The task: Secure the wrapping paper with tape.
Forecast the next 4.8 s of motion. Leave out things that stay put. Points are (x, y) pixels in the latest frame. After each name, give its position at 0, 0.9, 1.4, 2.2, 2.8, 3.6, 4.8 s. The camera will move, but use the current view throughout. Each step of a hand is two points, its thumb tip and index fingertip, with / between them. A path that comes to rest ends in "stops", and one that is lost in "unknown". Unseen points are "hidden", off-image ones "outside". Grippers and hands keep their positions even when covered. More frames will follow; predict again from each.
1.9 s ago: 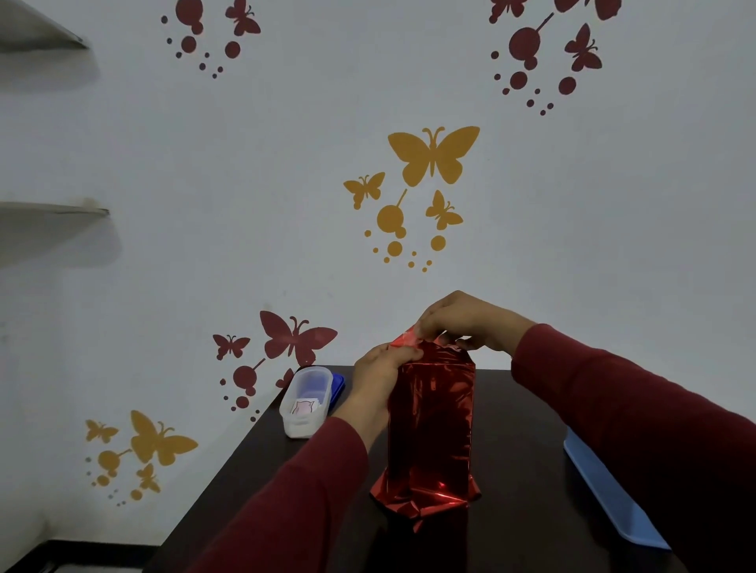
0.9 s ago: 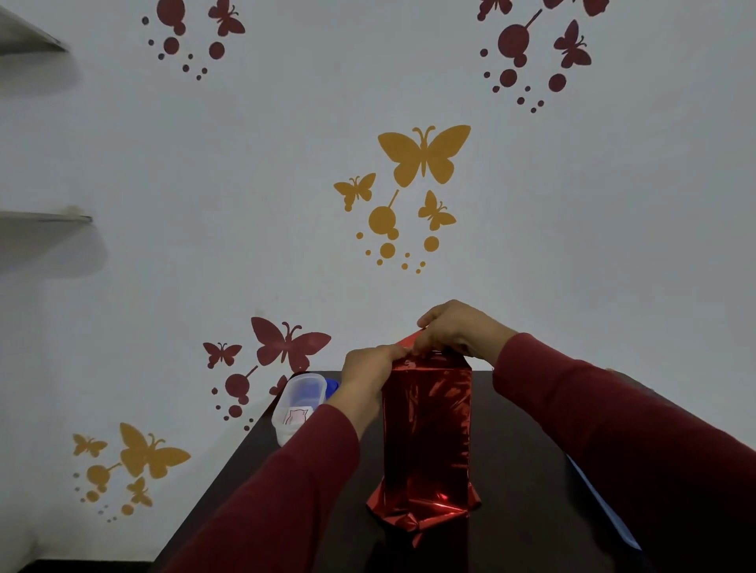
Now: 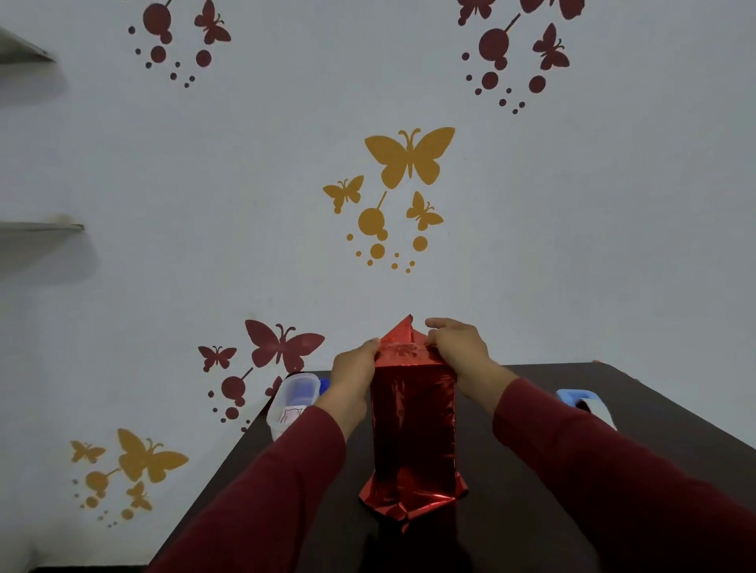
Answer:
box wrapped in shiny red paper: (413, 425) (476, 440) stops
strip of clear tape: hidden hidden hidden (618, 455) (640, 512) (679, 486) (671, 482)
left hand: (380, 338)/(383, 354) (636, 494)/(600, 401) (632, 499)/(599, 396) (607, 511)/(595, 406) (603, 513)/(596, 413) (688, 477)/(677, 452) (669, 476)/(661, 484)
right hand: (431, 341)/(422, 320) (625, 439)/(647, 464) (610, 434)/(607, 437) (623, 465)/(626, 471) (631, 500)/(628, 502) (699, 475)/(660, 481) (679, 496)/(676, 470)

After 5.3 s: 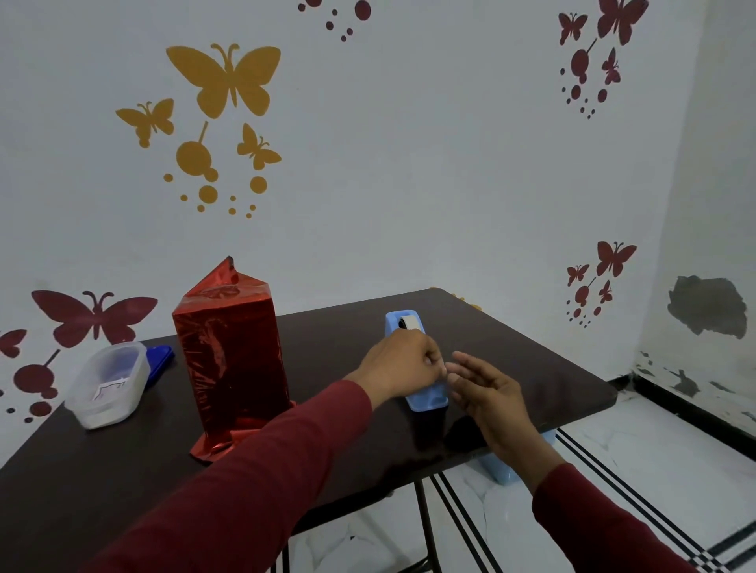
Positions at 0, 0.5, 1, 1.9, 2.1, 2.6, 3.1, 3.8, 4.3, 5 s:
strip of clear tape: (446, 370) (451, 373) (384, 302) (236, 290) (235, 293) (238, 294) (231, 296) hidden hidden hidden
left hand: (440, 365)/(440, 372) (433, 348)/(436, 357) (325, 270)/(332, 264) (223, 295)/(227, 301) (225, 293)/(226, 300) (224, 295)/(222, 298) (223, 298)/(219, 300) (279, 307)/(276, 287) (437, 380)/(404, 321) (422, 382)/(415, 324)
right hand: (450, 383)/(453, 358) (455, 378)/(458, 362) (386, 307)/(390, 292) (242, 293)/(248, 282) (238, 295)/(251, 286) (248, 299)/(243, 286) (231, 292)/(239, 294) (337, 315)/(333, 316) (430, 349)/(434, 361) (423, 359)/(424, 361)

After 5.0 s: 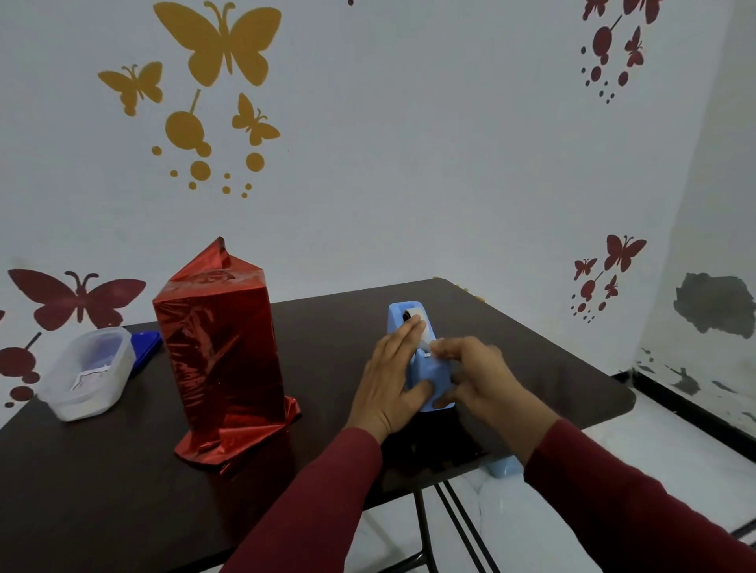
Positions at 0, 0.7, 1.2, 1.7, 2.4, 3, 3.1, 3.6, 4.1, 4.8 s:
strip of clear tape: (426, 347) (440, 382) (463, 366) (462, 364) (403, 307) (249, 269) (226, 263) (186, 275) (190, 280) hidden
left hand: (429, 382)/(423, 319) (429, 387)/(424, 326) (454, 368)/(448, 342) (470, 359)/(465, 364) (390, 307)/(397, 305) (195, 267)/(207, 276) (170, 265)/(161, 257) (174, 287)/(199, 292) (170, 286)/(201, 293) (181, 286)/(183, 291)
right hand: (431, 356)/(431, 358) (437, 382)/(440, 392) (492, 341)/(461, 371) (485, 346)/(459, 362) (416, 314)/(418, 297) (265, 267)/(275, 237) (239, 259)/(245, 230) (195, 270)/(197, 246) (192, 279)/(192, 254) (207, 268)/(202, 242)

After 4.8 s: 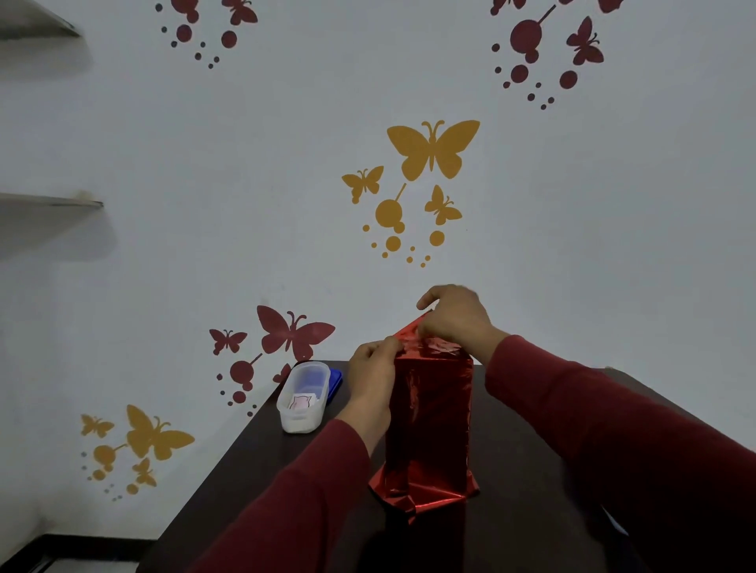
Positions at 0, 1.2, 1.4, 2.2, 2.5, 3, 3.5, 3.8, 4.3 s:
box wrapped in shiny red paper: (429, 423) (448, 434) (446, 427) (460, 427) stops
strip of clear tape: hidden hidden hidden hidden hidden hidden hidden (648, 460) (655, 486)
left hand: (399, 344)/(397, 347) (426, 350)/(417, 325) (437, 334)/(433, 330) (448, 275)/(454, 274) (538, 328)/(546, 329) (666, 509)/(622, 420) (666, 509)/(631, 408) (667, 506)/(624, 406) (652, 521)/(623, 410)
right hand: (420, 332)/(417, 309) (441, 375)/(436, 354) (459, 374)/(442, 336) (490, 359)/(480, 318) (555, 373)/(538, 363) (656, 448)/(669, 470) (635, 438)/(627, 440) (648, 466)/(644, 457) (653, 488)/(647, 483)

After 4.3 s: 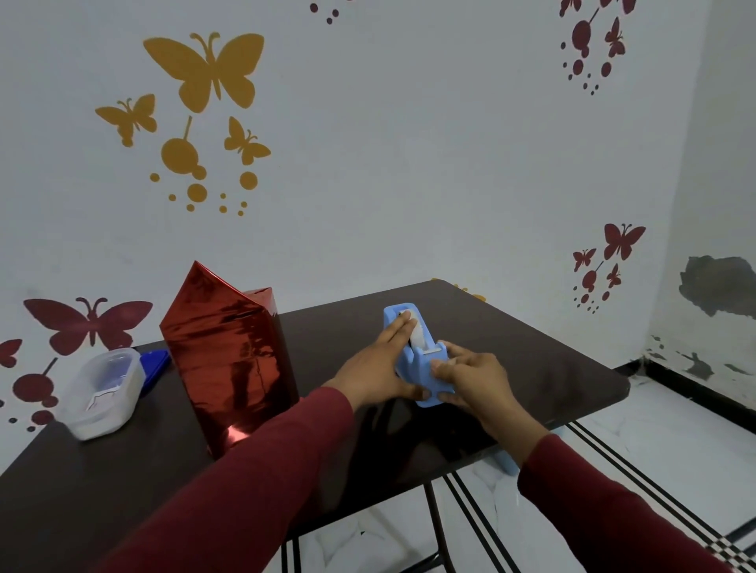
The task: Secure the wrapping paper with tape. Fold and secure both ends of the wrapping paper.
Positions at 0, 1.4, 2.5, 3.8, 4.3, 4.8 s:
box wrapped in shiny red paper: (229, 365) (229, 365) (229, 365) (235, 383) stops
strip of clear tape: (433, 366) (453, 361) (258, 281) (242, 277) (250, 292) (232, 260)
left hand: (431, 394)/(412, 313) (443, 349)/(447, 344) (206, 268)/(198, 247) (232, 285)/(230, 280) (207, 267)/(201, 280) (212, 308)/(212, 302)
right hand: (432, 368)/(428, 366) (458, 367)/(464, 345) (261, 269)/(306, 230) (235, 274)/(291, 240) (240, 294)/(291, 242) (223, 255)/(276, 208)

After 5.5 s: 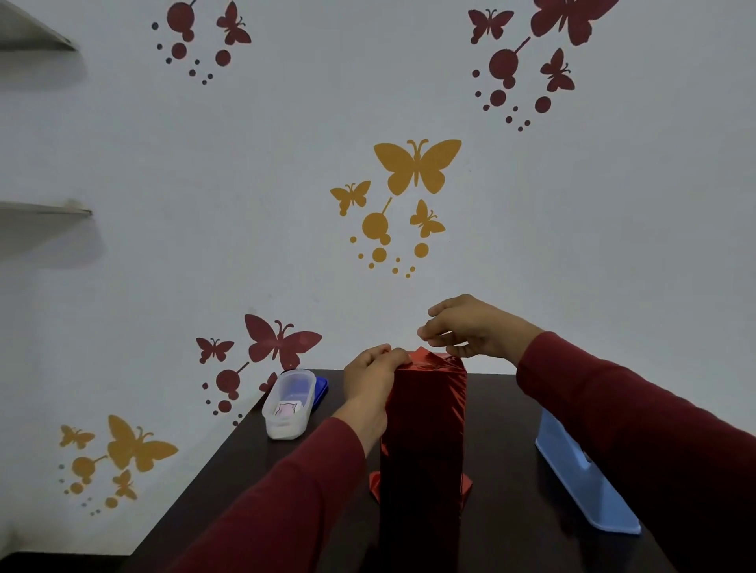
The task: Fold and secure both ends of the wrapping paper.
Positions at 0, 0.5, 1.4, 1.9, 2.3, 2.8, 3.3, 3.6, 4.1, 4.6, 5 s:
box wrapped in shiny red paper: (422, 434) (423, 434) (423, 432) (423, 432) (421, 434) (424, 417) (404, 418) (401, 413) stops
strip of clear tape: (419, 337) (418, 351) (418, 358) (418, 361) hidden hidden hidden hidden hidden hidden hidden
left hand: (414, 357)/(401, 348) (412, 358)/(396, 348) (418, 346)/(402, 357) (401, 345)/(397, 352) (387, 335)/(399, 355) (397, 420)/(376, 375) (368, 378)/(370, 395) (363, 377)/(371, 393) (372, 359)/(399, 332) (382, 354)/(393, 338) (426, 368)/(433, 331)
right hand: (422, 337)/(424, 321) (423, 349)/(427, 333) (420, 358)/(429, 336) (428, 351)/(425, 338) (444, 346)/(435, 348) (442, 400)/(452, 373) (443, 378)/(427, 399) (409, 426)/(429, 381) (399, 446)/(435, 395) (399, 445)/(437, 395) (398, 455)/(438, 400)

